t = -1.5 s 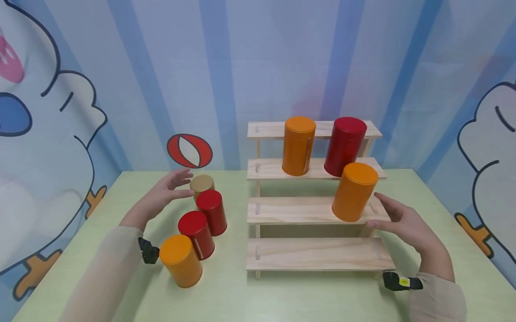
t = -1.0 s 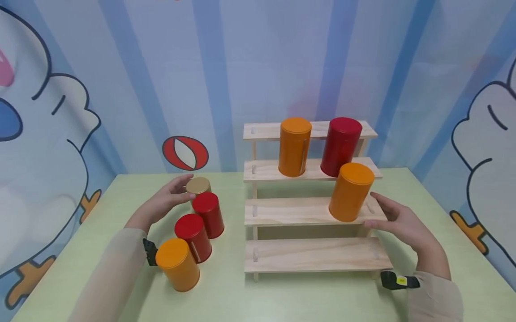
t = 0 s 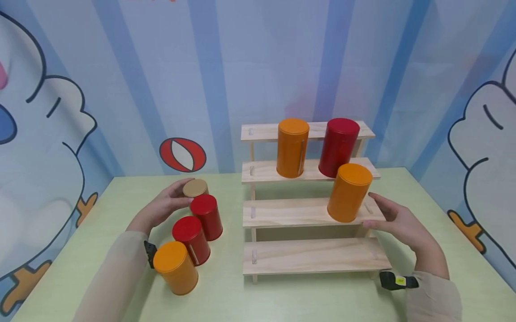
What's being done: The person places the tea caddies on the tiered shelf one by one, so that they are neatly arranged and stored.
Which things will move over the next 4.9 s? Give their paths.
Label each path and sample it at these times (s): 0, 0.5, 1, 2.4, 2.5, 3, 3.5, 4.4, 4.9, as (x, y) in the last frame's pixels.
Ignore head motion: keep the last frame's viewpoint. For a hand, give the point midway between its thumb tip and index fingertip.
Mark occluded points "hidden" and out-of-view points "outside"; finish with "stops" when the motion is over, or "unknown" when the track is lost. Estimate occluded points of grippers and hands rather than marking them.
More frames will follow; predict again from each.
gold tea caddy: (196, 191) (192, 190) (179, 175) (223, 173) (229, 175) (261, 182) (291, 188) (312, 193) (312, 192)
left hand: (200, 187) (195, 181) (180, 161) (221, 158) (227, 160) (260, 167) (288, 173) (310, 177) (310, 174)

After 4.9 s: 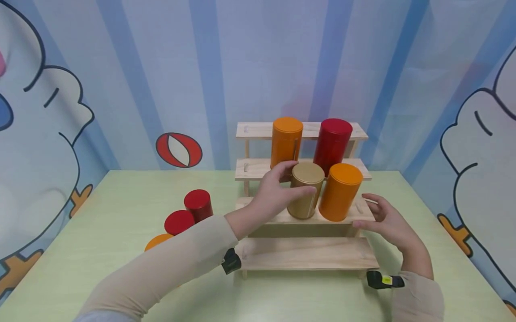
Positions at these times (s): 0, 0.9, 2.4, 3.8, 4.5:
orange tea caddy: (162, 250) (162, 250) (162, 250) (168, 265) (180, 265)
left hand: (303, 173) (290, 173) (178, 227) (176, 241) (189, 243)

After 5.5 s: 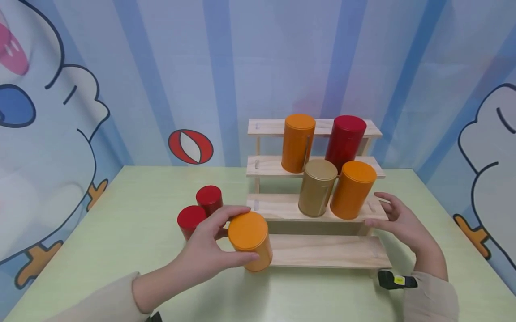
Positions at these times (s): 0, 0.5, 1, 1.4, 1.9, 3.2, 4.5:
orange tea caddy: (252, 241) (289, 235) (324, 234) (340, 238) (355, 237) (361, 237) (360, 236)
left hand: (256, 224) (291, 218) (324, 218) (341, 221) (356, 220) (360, 219) (322, 226)

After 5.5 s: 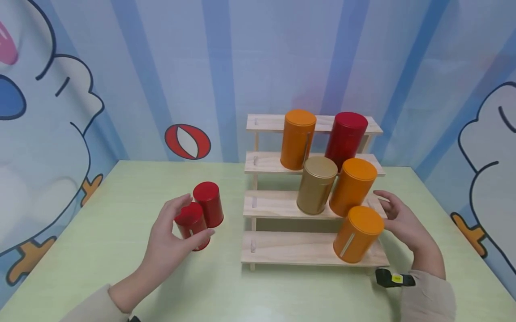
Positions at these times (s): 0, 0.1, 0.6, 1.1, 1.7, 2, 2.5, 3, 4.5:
red tea caddy: (193, 225) (193, 225) (193, 225) (192, 226) (192, 226) (191, 227) (194, 228) (216, 230) (305, 231)
left hand: (207, 209) (202, 208) (195, 208) (195, 211) (197, 213) (196, 213) (198, 214) (219, 218) (305, 220)

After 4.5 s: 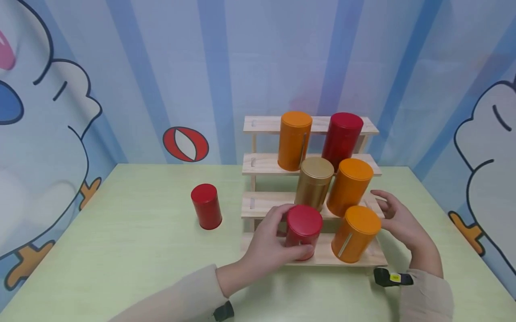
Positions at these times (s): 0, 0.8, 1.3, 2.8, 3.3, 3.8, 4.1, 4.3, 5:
red tea caddy: (302, 232) (316, 232) stops
left hand: (303, 220) (313, 219) (315, 219) (295, 212) (255, 196) (220, 184) (211, 183) (208, 183) (208, 193)

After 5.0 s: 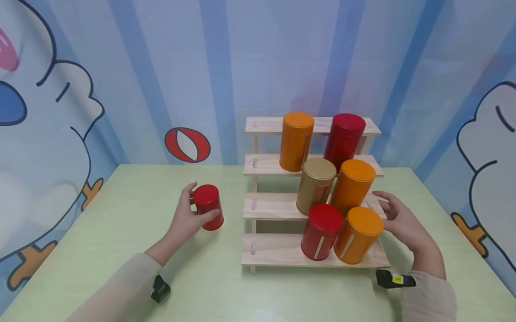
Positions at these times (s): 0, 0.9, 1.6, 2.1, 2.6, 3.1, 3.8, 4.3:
red tea caddy: (208, 207) (208, 207) (208, 214) (226, 223) (258, 229) (279, 230) (288, 231) (288, 232)
left hand: (210, 194) (210, 197) (211, 203) (227, 212) (259, 219) (278, 219) (289, 221) (289, 222)

